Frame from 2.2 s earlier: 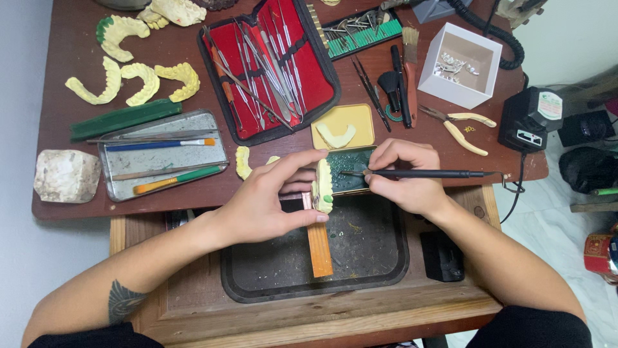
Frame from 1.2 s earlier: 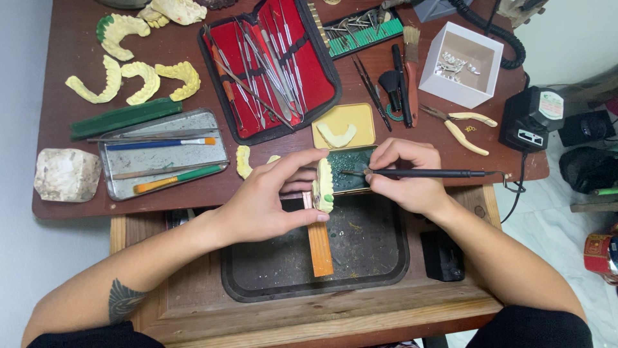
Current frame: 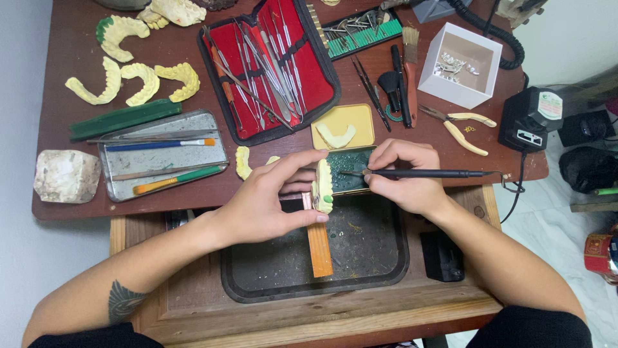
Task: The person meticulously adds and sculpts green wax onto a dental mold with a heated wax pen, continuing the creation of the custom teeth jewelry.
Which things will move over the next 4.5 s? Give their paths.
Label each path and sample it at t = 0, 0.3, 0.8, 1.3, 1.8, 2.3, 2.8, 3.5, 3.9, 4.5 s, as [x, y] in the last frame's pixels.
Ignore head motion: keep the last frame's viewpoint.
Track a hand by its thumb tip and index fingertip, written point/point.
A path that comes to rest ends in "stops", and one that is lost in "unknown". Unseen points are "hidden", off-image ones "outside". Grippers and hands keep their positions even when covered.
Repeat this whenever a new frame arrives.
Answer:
yellow dental mold with a green wax spot: [324, 186] [324, 185] [324, 185] [324, 185] [322, 203] [319, 219] [321, 224] stops
black heated wax pen: [414, 173] [415, 173] [414, 173] [416, 172] [463, 215] [446, 216] [446, 223] stops
left hand: [326, 222]/[325, 154] [325, 222]/[324, 153] [325, 222]/[324, 154] [324, 221]/[325, 154] [323, 246]/[317, 160] [322, 257]/[316, 177] [322, 262]/[319, 181] [324, 262]/[318, 181] [322, 263]/[320, 185] [322, 266]/[319, 186]
right hand: [366, 174]/[372, 171] [367, 174]/[372, 170] [367, 174]/[372, 171] [367, 174]/[373, 170] [409, 222]/[422, 207] [394, 231]/[401, 219] [391, 235]/[401, 228] [392, 237]/[397, 226] [391, 237]/[397, 226] [393, 238]/[402, 230]

